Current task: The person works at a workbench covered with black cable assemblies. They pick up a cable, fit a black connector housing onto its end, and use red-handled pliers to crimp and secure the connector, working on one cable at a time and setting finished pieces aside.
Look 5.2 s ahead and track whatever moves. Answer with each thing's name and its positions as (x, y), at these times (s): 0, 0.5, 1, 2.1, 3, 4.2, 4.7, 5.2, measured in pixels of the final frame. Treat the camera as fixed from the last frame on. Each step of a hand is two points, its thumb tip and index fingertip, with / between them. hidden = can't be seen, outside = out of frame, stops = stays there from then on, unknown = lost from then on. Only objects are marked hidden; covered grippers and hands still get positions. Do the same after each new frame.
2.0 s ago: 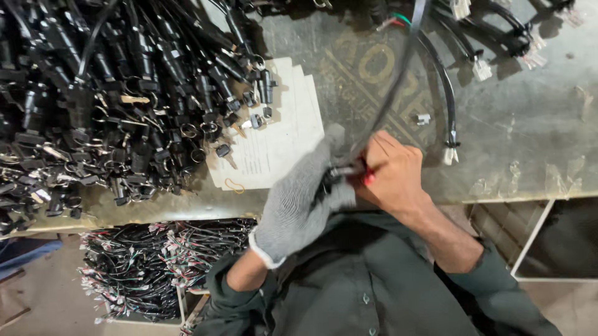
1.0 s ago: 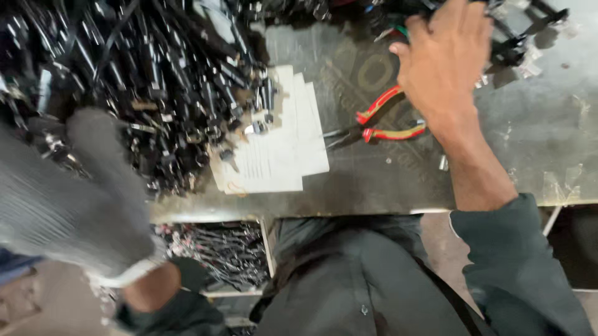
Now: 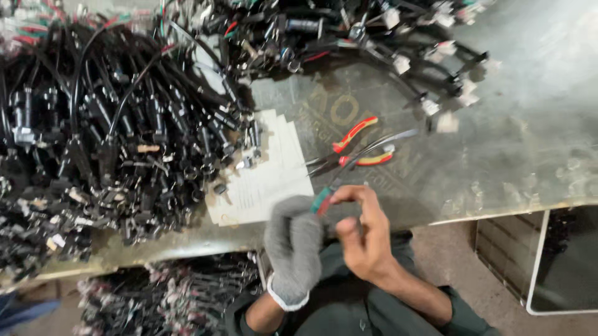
red and yellow long-nose pliers: (346, 153) (346, 153) (346, 153) (346, 153) (346, 153) (346, 153) (346, 153) (377, 161)
black key switch cable assembly: (340, 174) (360, 227) (319, 236) (258, 203) (264, 177) (255, 214) (276, 126) (327, 132)
left hand: (315, 214)/(319, 204) (339, 226)/(352, 201) (267, 228)/(292, 222) (312, 193)/(310, 178) (329, 208)/(315, 177) (340, 234)/(342, 214) (311, 185)/(316, 160) (309, 205)/(326, 188)
right hand: (344, 211)/(349, 195) (348, 240)/(342, 234) (331, 230)/(334, 208) (329, 204)/(330, 175) (344, 201)/(337, 184) (349, 225)/(324, 217) (327, 204)/(337, 164) (367, 173)/(355, 161)

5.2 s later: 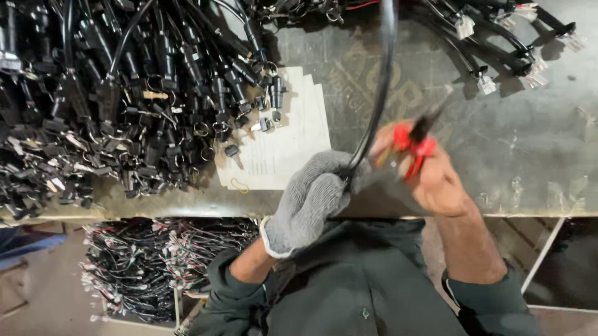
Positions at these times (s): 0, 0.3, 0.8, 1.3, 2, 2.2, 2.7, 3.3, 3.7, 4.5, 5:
red and yellow long-nose pliers: (414, 140) (374, 174) (376, 174) (383, 179) (377, 192) (386, 191) (374, 176) (389, 189) (390, 141) (404, 131) (404, 131)
black key switch cable assembly: (381, 98) (411, 106) (379, 99) (392, 108) (414, 107) (414, 123) (394, 102) (434, 131) (235, 79) hidden hidden
black key switch cable assembly: hidden hidden hidden hidden hidden hidden hidden hidden hidden (361, 20) (393, 164)
left hand: (335, 182)/(354, 164) (329, 201)/(323, 162) (363, 200)/(344, 148) (360, 200)/(340, 153) (344, 194)/(343, 150) (363, 224)/(369, 167) (349, 193)/(344, 142) (370, 220)/(380, 163) (236, 189)/(206, 132) (308, 160)/(271, 126) (361, 206)/(373, 187)
right hand: (401, 152)/(387, 137) (363, 172)/(368, 156) (365, 176)/(368, 157) (360, 177)/(381, 167) (362, 198)/(381, 183) (350, 180)/(375, 173) (363, 179)/(372, 167) (341, 174)/(361, 165) (365, 163)/(389, 118) (473, 64)/(460, 66) (411, 144)/(382, 152)

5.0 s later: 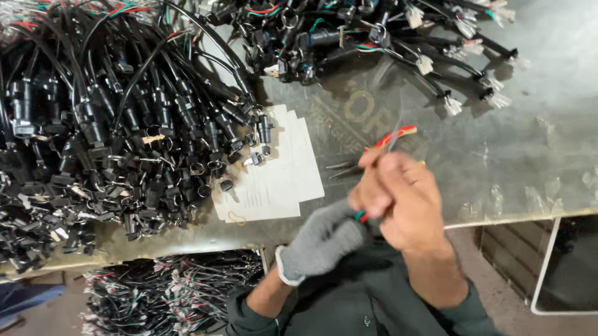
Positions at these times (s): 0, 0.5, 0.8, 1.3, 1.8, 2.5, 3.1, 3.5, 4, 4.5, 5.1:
red and yellow long-nose pliers: (381, 147) (381, 147) (381, 147) (381, 147) (381, 147) (381, 147) (381, 147) (381, 147) (381, 147) (381, 147) (424, 156)
black key switch cable assembly: (376, 187) (293, 230) (313, 202) (398, 240) (307, 123) (251, 200) (292, 150) (299, 156) (297, 211) (306, 120) (388, 129)
left hand: (352, 229)/(361, 209) (256, 199)/(293, 186) (285, 204)/(311, 192) (384, 243)/(371, 217) (319, 189)/(333, 174) (334, 212)/(305, 177) (334, 212)/(311, 170) (352, 218)/(347, 178) (354, 240)/(356, 226) (336, 185)/(332, 160) (351, 209)/(354, 184)
right hand: (388, 168)/(362, 178) (322, 260)/(316, 238) (341, 220)/(347, 196) (538, 237)/(496, 261) (395, 157)/(357, 127) (354, 202)/(338, 181) (350, 200)/(343, 181) (358, 208)/(346, 209) (359, 230)/(338, 221) (339, 197)/(348, 163) (396, 167)/(391, 155)

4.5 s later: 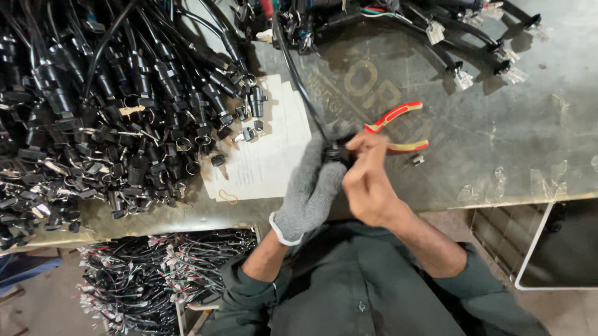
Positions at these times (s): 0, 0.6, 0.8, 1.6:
red and yellow long-nose pliers: (383, 132) (432, 133) (375, 161) (364, 173)
black key switch cable assembly: (302, 91) (392, 103) (388, 129) (362, 114)
left hand: (332, 164)/(330, 136) (348, 189)/(353, 163) (356, 207)/(346, 152) (351, 204)/(319, 158)
right hand: (335, 176)/(346, 140) (398, 146)/(392, 132) (368, 173)/(361, 153) (355, 179)/(354, 158)

